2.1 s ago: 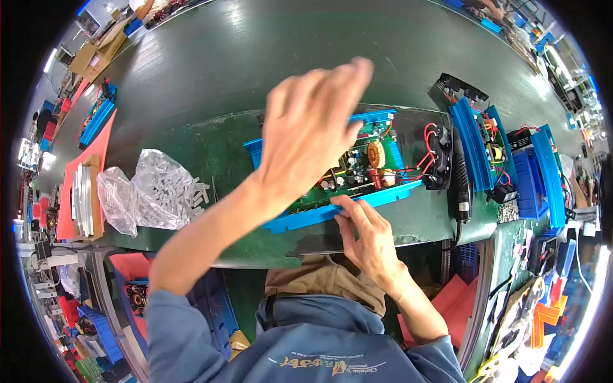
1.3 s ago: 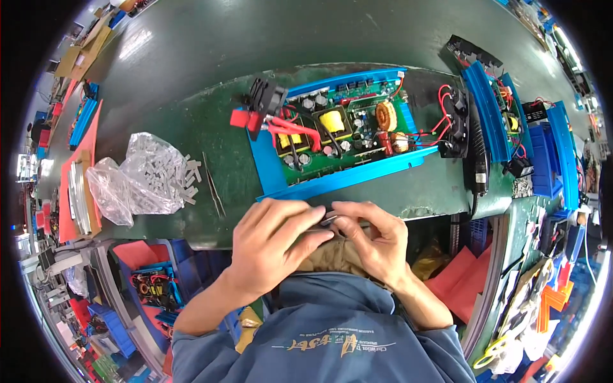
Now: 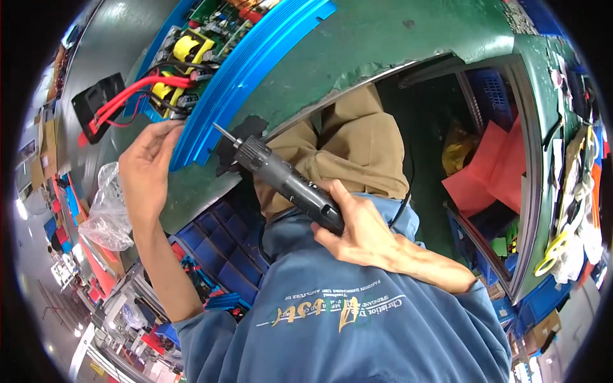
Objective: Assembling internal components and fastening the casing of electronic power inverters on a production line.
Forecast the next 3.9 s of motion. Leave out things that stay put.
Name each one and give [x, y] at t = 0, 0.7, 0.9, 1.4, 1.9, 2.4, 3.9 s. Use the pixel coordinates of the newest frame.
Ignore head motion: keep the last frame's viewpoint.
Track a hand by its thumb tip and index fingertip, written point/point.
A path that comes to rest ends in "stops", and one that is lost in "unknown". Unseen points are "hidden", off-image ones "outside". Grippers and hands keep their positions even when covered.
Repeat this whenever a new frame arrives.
black electric screwdriver: [287, 182] [276, 180] [271, 189] [279, 194] [286, 198] [322, 173] [274, 170]
left hand: [172, 133]/[174, 124] [173, 136]/[178, 129] [172, 135]/[178, 127] [184, 164]/[194, 140] [196, 189]/[195, 139] [134, 171]/[130, 163] [177, 115]/[176, 108]
right hand: [319, 230]/[317, 193] [308, 216]/[305, 185] [315, 201]/[298, 203] [339, 198]/[315, 226] [335, 193]/[311, 228] [371, 186]/[353, 189] [324, 190]/[308, 199]

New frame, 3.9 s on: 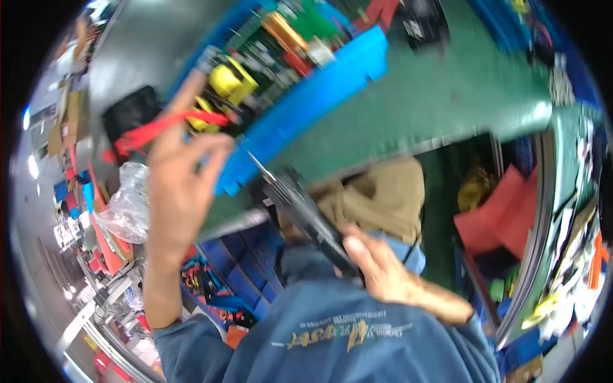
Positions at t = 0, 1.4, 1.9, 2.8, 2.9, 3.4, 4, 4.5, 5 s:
black electric screwdriver: [308, 218] [380, 210] [352, 212] [328, 202] [335, 205] [349, 219] [356, 221] [358, 217] [458, 141]
left hand: [222, 146]/[221, 139] [163, 190]/[159, 181] [163, 185]/[159, 183] [228, 130]/[225, 116] [237, 130]/[234, 119] [252, 143]/[249, 131] [254, 167]/[261, 142] [250, 164]/[251, 127] [245, 23]/[208, 54]
right hand: [348, 237]/[331, 237] [404, 233]/[380, 227] [381, 237]/[365, 219] [365, 220]/[348, 205] [370, 222]/[350, 213] [385, 222]/[346, 238] [388, 223]/[350, 236] [392, 219]/[346, 235] [448, 194]/[458, 158]

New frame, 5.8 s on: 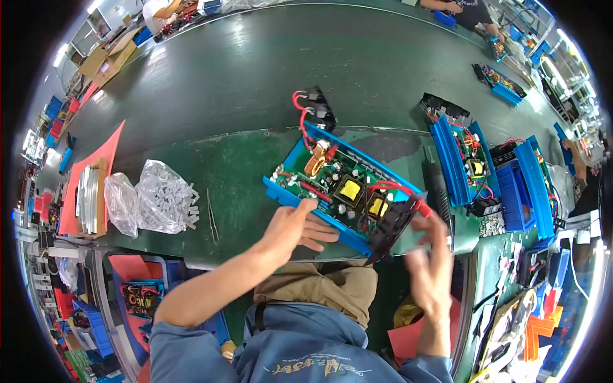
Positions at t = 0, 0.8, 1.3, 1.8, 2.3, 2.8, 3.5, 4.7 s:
blue power inverter with wired end panels: [343, 191] [330, 182] stops
black electric screwdriver: [439, 191] [439, 191] [439, 191] [439, 191] [439, 191] [430, 208] [347, 272] [362, 291]
metal tweezers: [212, 216] [212, 216] [209, 226] [195, 223] [266, 215] [310, 195] [313, 187] [329, 213]
small metal clamp plate: hidden hidden hidden [242, 209] [309, 225] [331, 200] hidden [353, 211]
left hand: [311, 198]/[324, 221] [252, 216]/[252, 217] [212, 237]/[205, 232] [198, 226]/[205, 219] [270, 222]/[269, 213] [307, 195]/[306, 187] [314, 185]/[310, 173] [330, 222]/[331, 210]
right hand: [412, 241]/[429, 207] [411, 152]/[421, 129] [198, 181]/[196, 179] [248, 210]/[245, 203] [322, 226]/[316, 215] [423, 232]/[442, 215] [339, 306]/[351, 280] [386, 298]/[343, 314]

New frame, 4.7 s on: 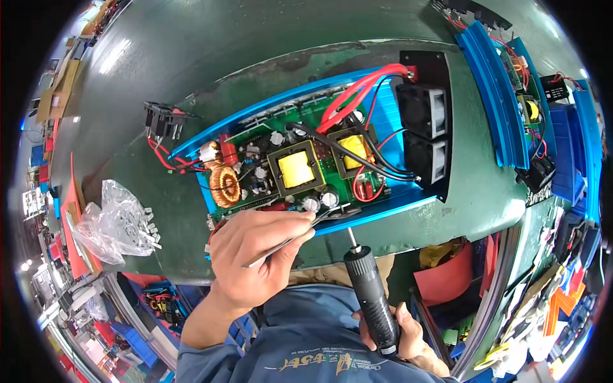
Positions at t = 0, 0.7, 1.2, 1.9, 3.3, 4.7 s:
black electric screwdriver: [371, 297] [366, 293] [364, 293] [367, 290] [335, 275] [340, 281]
metal tweezers: [292, 237] [288, 244] [331, 246] hidden hidden [173, 221]
left hand: [307, 229]/[299, 221] [304, 235]/[297, 226] [313, 248]/[322, 218] [312, 246]/[315, 222] [196, 191]/[196, 170] [283, 212]/[291, 203]
right hand: [402, 303]/[351, 312] [407, 301]/[345, 310] [401, 307]/[349, 306] [394, 291]/[336, 305] [357, 300]/[342, 275] [372, 296]/[337, 296]

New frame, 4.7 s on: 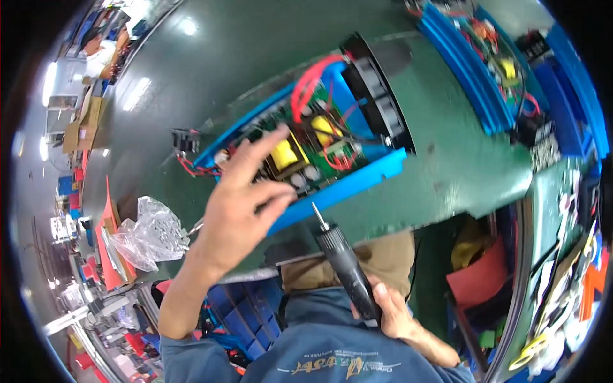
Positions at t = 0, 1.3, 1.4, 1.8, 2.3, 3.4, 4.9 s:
black electric screwdriver: [348, 270] [358, 277] [357, 277] [379, 267] [328, 269] [318, 264] [360, 279]
left hand: [279, 200]/[284, 191] [282, 223]/[291, 194] [288, 215]/[295, 185] [242, 224]/[235, 205] [167, 238]/[166, 231] [246, 203]/[240, 195] [277, 223]/[277, 205]
right hand: [379, 282]/[349, 288] [386, 286]/[352, 288] [384, 285]/[351, 288] [401, 284]/[378, 285] [354, 294]/[342, 281] [337, 297]/[337, 278] [379, 285]/[342, 297]

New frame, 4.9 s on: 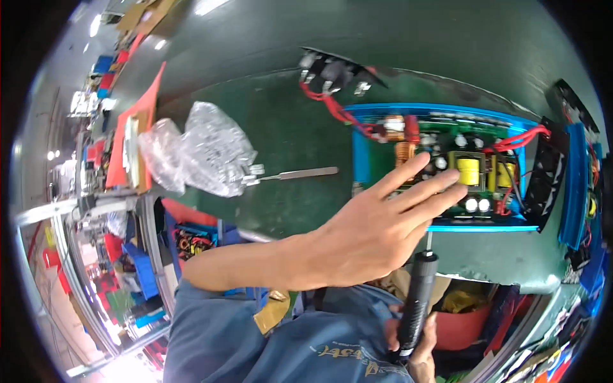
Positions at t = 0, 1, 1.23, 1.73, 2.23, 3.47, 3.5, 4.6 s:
blue power inverter with wired end panels: [450, 168] [450, 168] [450, 168] [450, 168] [450, 168] [458, 163] [462, 166] outside
black electric screwdriver: [417, 302] [386, 280] [381, 284] [379, 288] [389, 296] [396, 300] [401, 301] [407, 296]
small metal clamp plate: hidden [362, 170] [389, 199] [395, 205] [401, 210] hidden hidden hidden
left hand: [411, 235]/[419, 218] [335, 179]/[339, 163] [377, 198]/[384, 186] [375, 195]/[383, 191] [383, 216]/[387, 208] [401, 232]/[410, 217] [411, 233]/[417, 219] outside
right hand: [436, 315]/[387, 309] [395, 310]/[392, 285] [397, 311]/[387, 284] [405, 301]/[366, 310] [416, 310]/[363, 302] [418, 321]/[390, 307] [415, 324]/[396, 307] [395, 339]/[405, 318]

